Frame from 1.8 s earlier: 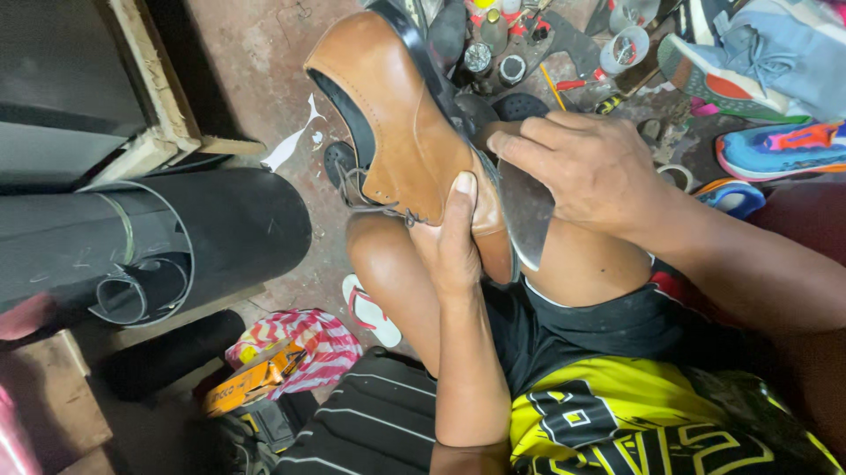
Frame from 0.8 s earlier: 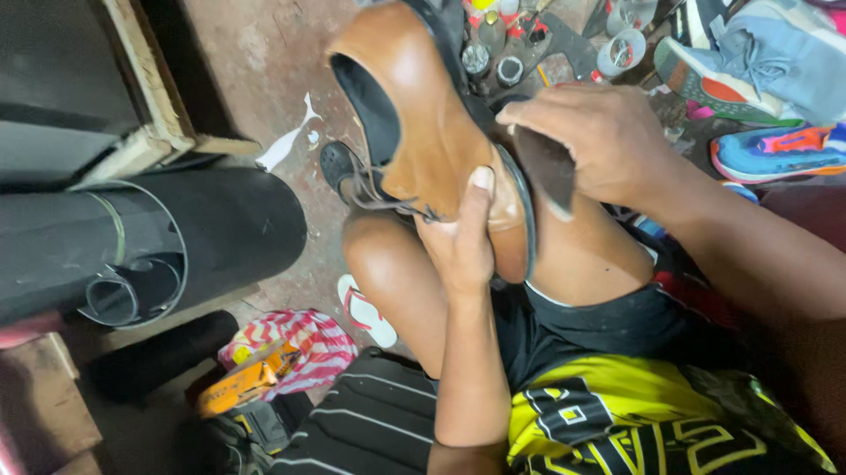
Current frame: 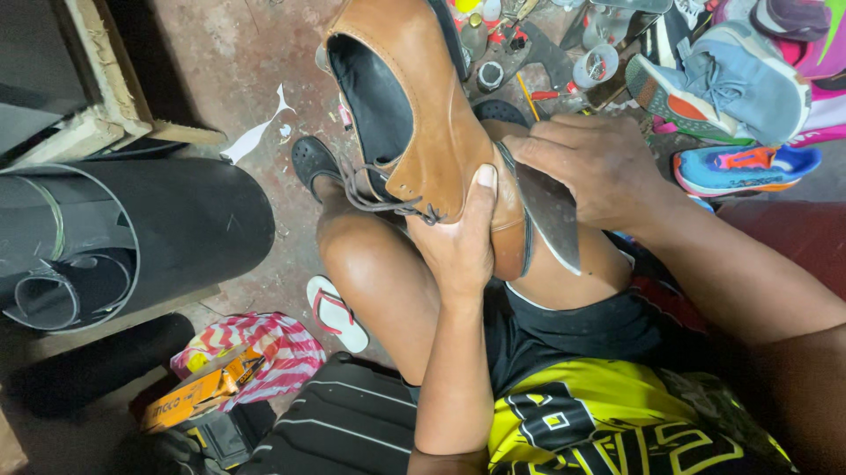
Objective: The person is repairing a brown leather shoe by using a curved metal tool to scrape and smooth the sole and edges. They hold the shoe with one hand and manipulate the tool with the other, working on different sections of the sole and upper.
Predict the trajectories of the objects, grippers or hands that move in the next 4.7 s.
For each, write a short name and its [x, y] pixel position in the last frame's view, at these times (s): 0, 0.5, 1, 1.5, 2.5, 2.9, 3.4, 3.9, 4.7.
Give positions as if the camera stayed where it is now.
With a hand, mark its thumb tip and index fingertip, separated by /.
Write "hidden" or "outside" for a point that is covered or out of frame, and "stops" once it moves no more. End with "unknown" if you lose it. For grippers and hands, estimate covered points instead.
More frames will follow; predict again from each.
brown leather shoe: [430, 132] [423, 130] [422, 133] [421, 129] [407, 139] [403, 141] [400, 141] [400, 148] [411, 153]
curved metal knife: [542, 198] [536, 189] [535, 199] [528, 183] [511, 193] [504, 186] [497, 180] [575, 153] [542, 179]
left hand: [486, 175]/[448, 146] [474, 174]/[453, 143] [475, 177]/[444, 143] [473, 177]/[452, 143] [455, 190]/[434, 149] [448, 188]/[433, 152] [444, 188]/[430, 151] [446, 192]/[429, 156] [447, 205]/[438, 164]
right hand: [528, 187]/[516, 150] [522, 173]/[502, 133] [522, 187]/[509, 148] [529, 163]/[504, 128] [523, 174]/[489, 133] [512, 161]/[486, 128] [504, 157]/[478, 122] [508, 167]/[489, 154] [485, 178]/[487, 167]

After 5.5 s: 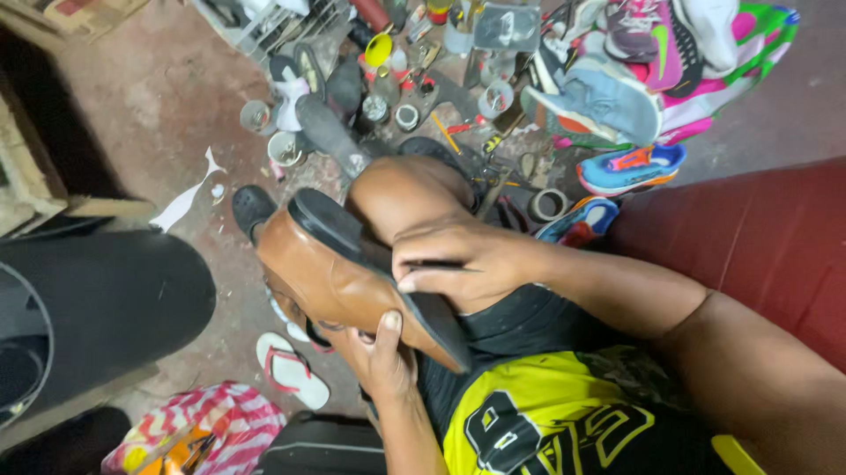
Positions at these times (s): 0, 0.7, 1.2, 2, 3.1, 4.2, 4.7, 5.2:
brown leather shoe: [354, 288] [394, 303] [380, 307] [363, 321] [354, 311] [376, 299] [369, 304] [398, 325]
curved metal knife: [439, 267] [460, 290] [465, 270] [483, 318] [492, 325] [466, 316] [469, 306] [469, 292]
left hand: [392, 319]/[351, 288] [399, 354]/[382, 356] [411, 342]/[390, 316] [403, 335]/[389, 329] [405, 326]/[402, 317] [418, 289]/[411, 285] [411, 274]/[404, 272] [349, 288]/[321, 287]
right hand: [408, 288]/[412, 282] [440, 314]/[445, 309] [433, 299]/[435, 300] [460, 304]/[425, 293] [506, 312]/[449, 300] [468, 292]/[454, 283] [470, 293]/[437, 276] [436, 325]/[432, 303]

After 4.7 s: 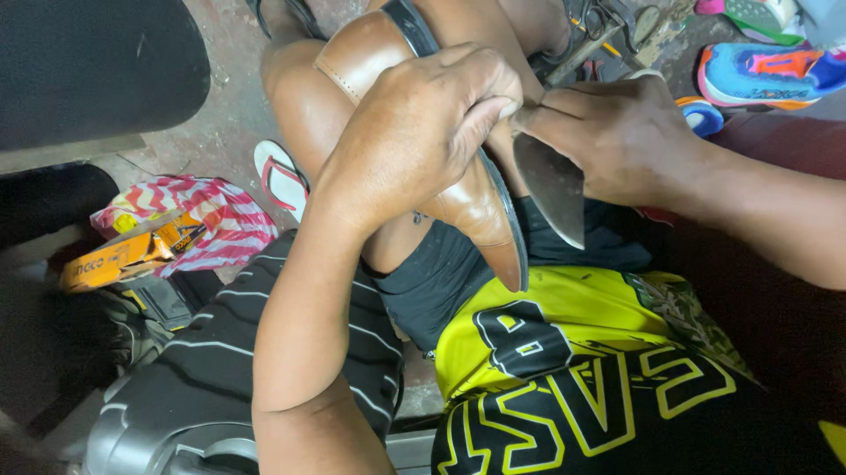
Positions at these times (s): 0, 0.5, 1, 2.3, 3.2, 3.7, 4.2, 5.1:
brown leather shoe: [434, 132] [451, 175] [443, 142] [405, 77] [408, 76] [402, 83] [407, 80] [410, 79]
curved metal knife: [546, 178] [565, 160] [573, 145] [535, 96] [517, 104] [525, 68] [527, 129] [520, 117]
left hand: [509, 107]/[501, 99] [427, 93]/[383, 76] [483, 157]/[456, 140] [418, 56]/[418, 54] [421, 69]/[418, 66] [422, 76]/[418, 75] [428, 76]/[423, 76] [433, 73]/[425, 76]
right hand: [552, 162]/[522, 123] [501, 189]/[504, 159] [530, 154]/[522, 144] [533, 91]/[491, 48] [530, 77]/[473, 50] [524, 73]/[484, 32] [532, 120]/[496, 76] [544, 113]/[496, 64]

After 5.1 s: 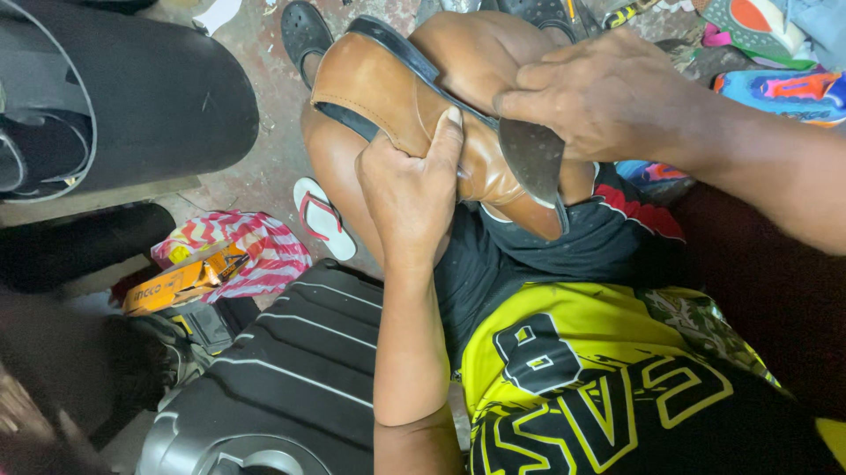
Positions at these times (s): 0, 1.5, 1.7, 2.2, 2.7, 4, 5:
curved metal knife: [529, 149] [563, 68] [545, 76] [545, 74] [554, 157] [533, 148] [524, 141]
right hand: [550, 145]/[505, 107] [507, 114]/[506, 109] [498, 121]/[504, 112] [500, 120]/[518, 123] [559, 146]/[524, 122] [545, 136]/[522, 114] [538, 136]/[506, 102]

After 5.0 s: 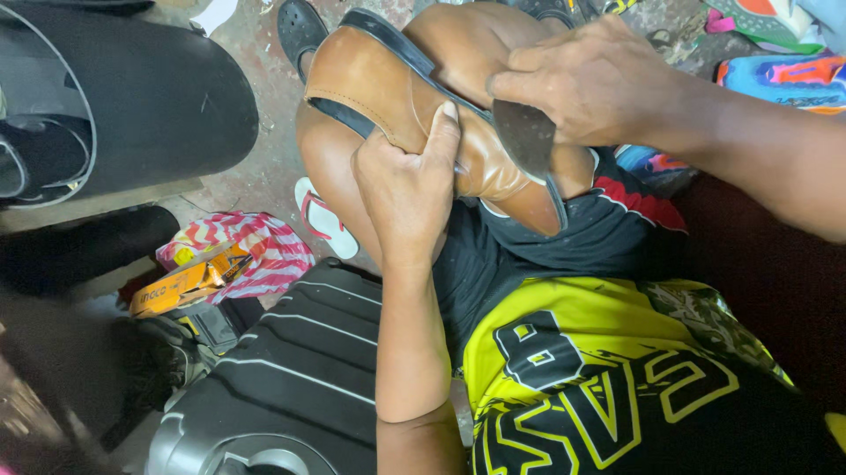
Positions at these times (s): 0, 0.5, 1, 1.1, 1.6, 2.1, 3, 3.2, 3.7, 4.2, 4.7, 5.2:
brown leather shoe: [428, 116] [429, 116] [430, 115] [430, 115] [431, 114] [431, 114] [410, 136] [400, 157] [390, 213] [365, 216] [374, 179] [360, 197]
curved metal knife: [522, 132] [523, 130] [526, 131] [525, 130] [522, 113] [543, 82] [565, 17] [568, 29] [527, 134] [486, 163] [489, 149] [516, 161]
left hand: [447, 110]/[444, 118] [450, 110]/[449, 121] [453, 109]/[446, 117] [451, 110]/[445, 115] [454, 110]/[447, 115] [455, 111]/[446, 114] [429, 131]/[395, 94] [423, 192]/[361, 140] [363, 243]/[313, 156] [341, 254]/[273, 165] [336, 225]/[312, 219] [359, 240]/[347, 226]
right hand: [536, 125]/[502, 91] [535, 121]/[497, 89] [537, 124]/[502, 90] [534, 132]/[501, 87] [539, 108]/[504, 80] [499, 111]/[506, 101] [493, 52]/[505, 70] [485, 63]/[497, 87] [464, 190]/[462, 179] [456, 225]/[428, 185] [439, 202]/[432, 163] [466, 190]/[437, 195]

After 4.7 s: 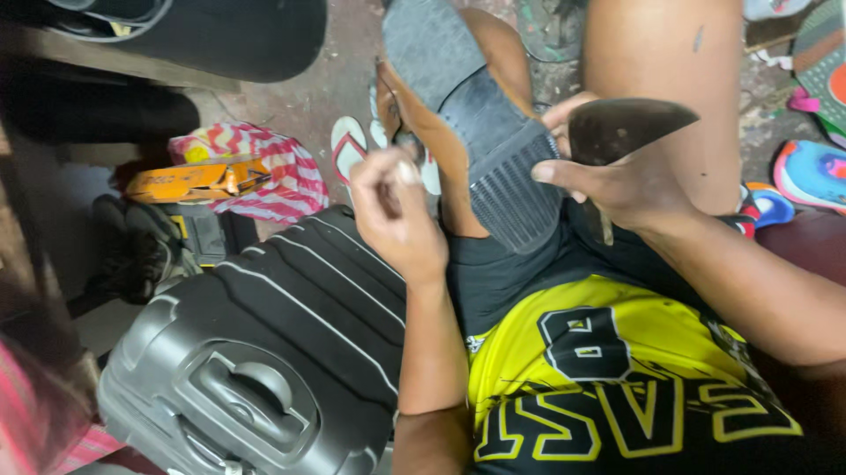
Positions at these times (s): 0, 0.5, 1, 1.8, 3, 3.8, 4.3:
brown leather shoe: [473, 125] [459, 137] [465, 131] [465, 131] [505, 130] [515, 124] [508, 126]
curved metal knife: [615, 132] [662, 147] [529, 229] [552, 176] [710, 166] [715, 173] [693, 178]
left hand: [422, 158]/[398, 143] [439, 182]/[433, 163] [524, 242]/[499, 206] [457, 189]/[458, 192] [516, 197]/[510, 178] [529, 187]/[520, 180] [522, 188]/[513, 185]
right hand: [535, 172]/[542, 128] [593, 161]/[546, 160] [510, 255]/[512, 256] [565, 211]/[539, 170] [691, 150]/[683, 145] [685, 158]/[677, 175] [651, 168]/[644, 186]

